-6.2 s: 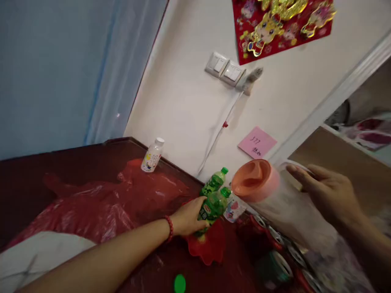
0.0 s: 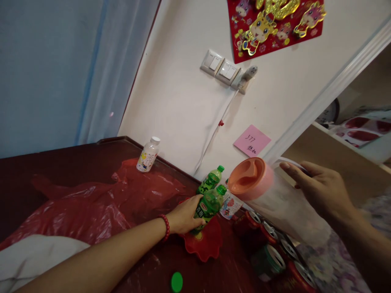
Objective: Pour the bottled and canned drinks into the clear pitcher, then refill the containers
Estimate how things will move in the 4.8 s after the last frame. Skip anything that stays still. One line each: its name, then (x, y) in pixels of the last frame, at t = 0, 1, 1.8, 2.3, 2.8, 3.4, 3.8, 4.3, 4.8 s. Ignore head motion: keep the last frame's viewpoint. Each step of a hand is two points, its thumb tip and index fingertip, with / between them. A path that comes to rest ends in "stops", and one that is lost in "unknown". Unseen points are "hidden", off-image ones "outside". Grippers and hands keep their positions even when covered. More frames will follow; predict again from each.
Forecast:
clear pitcher with orange lid: (276, 201) (276, 202) (266, 233) (264, 248) (275, 254) stops
green bottle cap: (177, 282) (177, 282) (177, 282) (177, 282) (177, 282) (172, 281) (212, 243) (221, 188) (220, 189)
left hand: (203, 223)/(208, 200) (203, 223)/(208, 200) (204, 218)/(209, 196) (205, 216)/(207, 196) (205, 216)/(208, 195) (206, 218)/(209, 196) (206, 221)/(210, 198) (203, 223)/(208, 201) (203, 225)/(208, 201)
right hand: (281, 164)/(287, 175) (279, 166)/(286, 176) (306, 221)/(302, 240) (312, 260)/(298, 273) outside/(320, 290) outside/(170, 271) (213, 249)/(208, 241) (224, 186)/(220, 183) (225, 189)/(218, 184)

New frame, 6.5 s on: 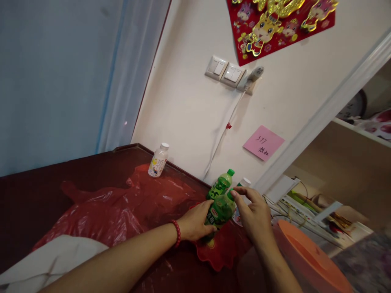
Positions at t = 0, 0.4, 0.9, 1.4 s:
right hand: (235, 192)/(234, 191) (231, 190)/(233, 189) (227, 181)/(232, 183) (228, 182)/(231, 179)

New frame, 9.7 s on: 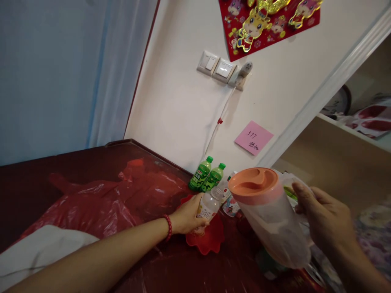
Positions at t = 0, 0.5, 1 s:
clear pitcher with orange lid: (269, 215) (265, 209) (266, 203)
right hand: (295, 183)/(301, 206) (277, 176)/(293, 195) (274, 173)/(282, 183)

